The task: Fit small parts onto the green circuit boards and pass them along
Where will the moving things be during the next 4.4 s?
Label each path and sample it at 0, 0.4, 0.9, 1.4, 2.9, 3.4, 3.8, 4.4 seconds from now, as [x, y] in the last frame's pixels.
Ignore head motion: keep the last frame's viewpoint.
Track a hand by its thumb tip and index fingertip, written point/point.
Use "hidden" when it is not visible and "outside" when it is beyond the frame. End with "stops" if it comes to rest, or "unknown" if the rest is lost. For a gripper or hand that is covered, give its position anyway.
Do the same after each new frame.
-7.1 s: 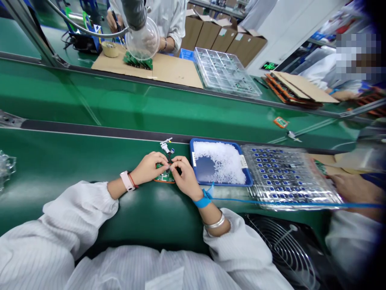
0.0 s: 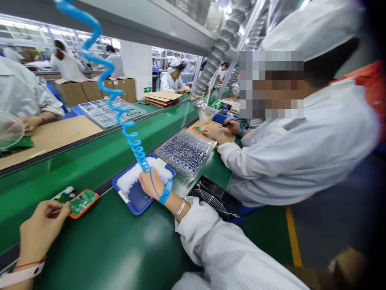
green circuit board in orange case: [83, 203] [96, 225] [100, 228] [104, 233] [106, 249] [109, 244] stops
left hand: [72, 206]/[64, 209] [88, 232]/[82, 222] [103, 238]/[97, 218] [105, 247]/[102, 224] [105, 235]/[104, 239] [105, 241]/[105, 236] stops
right hand: [141, 178]/[142, 178] [141, 179]/[141, 181] [141, 180]/[142, 183] [138, 181]/[138, 184] [110, 231]/[112, 235] [133, 182]/[132, 187] [139, 180]/[138, 184] [138, 179]/[138, 181]

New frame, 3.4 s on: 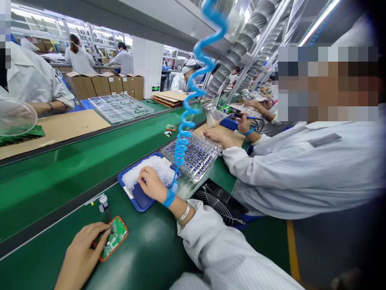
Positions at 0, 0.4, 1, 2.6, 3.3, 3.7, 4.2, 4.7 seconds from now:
green circuit board in orange case: [113, 237] [112, 238] [112, 242] [151, 272] [128, 254] [77, 224] [31, 198] outside
right hand: [139, 179]/[137, 183] [144, 178]/[143, 181] [143, 176]/[142, 179] [110, 227]/[114, 229] [112, 225]/[113, 230] [136, 180]/[136, 183] [146, 175]/[146, 179] [147, 177]/[145, 181]

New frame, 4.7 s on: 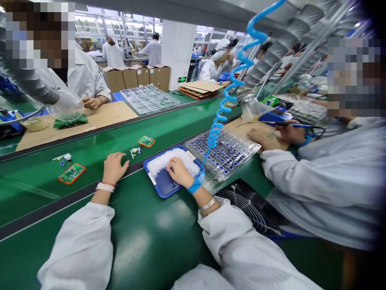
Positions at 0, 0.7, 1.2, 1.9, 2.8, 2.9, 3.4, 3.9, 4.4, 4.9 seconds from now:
green circuit board in orange case: [147, 142] [134, 147] [114, 155] [113, 160] [136, 214] [136, 213] stops
left hand: [128, 161]/[125, 155] [127, 156]/[127, 156] [115, 158]/[102, 160] [109, 166]/[98, 163] [131, 209]/[131, 207] [131, 209]/[131, 208] [132, 208]/[132, 209] [132, 205]/[131, 208] [134, 207]/[131, 203] [137, 211]/[133, 204]
right hand: [169, 168]/[168, 172] [169, 169]/[168, 173] [168, 169]/[167, 173] [168, 170]/[167, 173] [133, 206]/[135, 206] [134, 206]/[135, 206] [135, 205]/[136, 207] [135, 203]/[138, 206] [146, 188]/[146, 192] [170, 167]/[169, 169]

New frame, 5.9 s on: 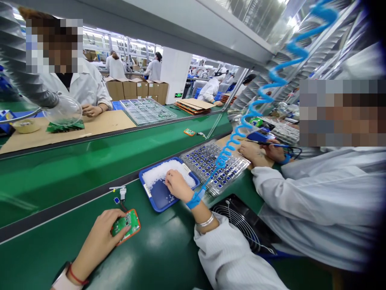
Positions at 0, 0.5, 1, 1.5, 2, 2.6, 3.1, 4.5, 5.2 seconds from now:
green circuit board in orange case: [125, 226] [126, 227] [124, 228] [123, 232] [124, 232] [123, 232] [123, 228] [66, 180] hidden
left hand: [129, 226]/[125, 218] [129, 226]/[126, 218] [125, 220]/[127, 217] [126, 221]/[126, 223] [126, 219]/[126, 225] [124, 218]/[124, 224] [126, 233]/[123, 209] [105, 174]/[99, 167] unknown
right hand: [167, 181]/[166, 184] [168, 182]/[167, 186] [136, 210]/[136, 213] [129, 220]/[129, 222] [131, 219]/[130, 223] [131, 217]/[131, 221] [143, 197]/[141, 200] [152, 192]/[152, 192] unknown

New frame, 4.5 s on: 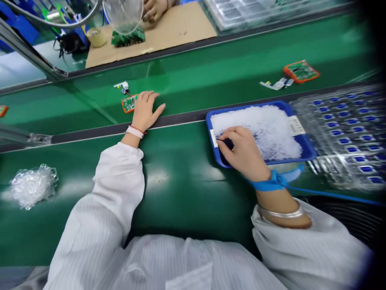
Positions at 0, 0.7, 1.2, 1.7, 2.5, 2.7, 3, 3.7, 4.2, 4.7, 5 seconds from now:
green circuit board in orange case: [130, 103] hidden hidden [91, 122] [91, 122] [91, 122] [91, 122] [91, 122] hidden hidden hidden
green circuit board in orange case: [302, 72] [302, 72] [302, 72] [302, 72] [302, 72] [302, 72] [302, 72] [302, 72] [190, 100] [182, 107] [194, 166]

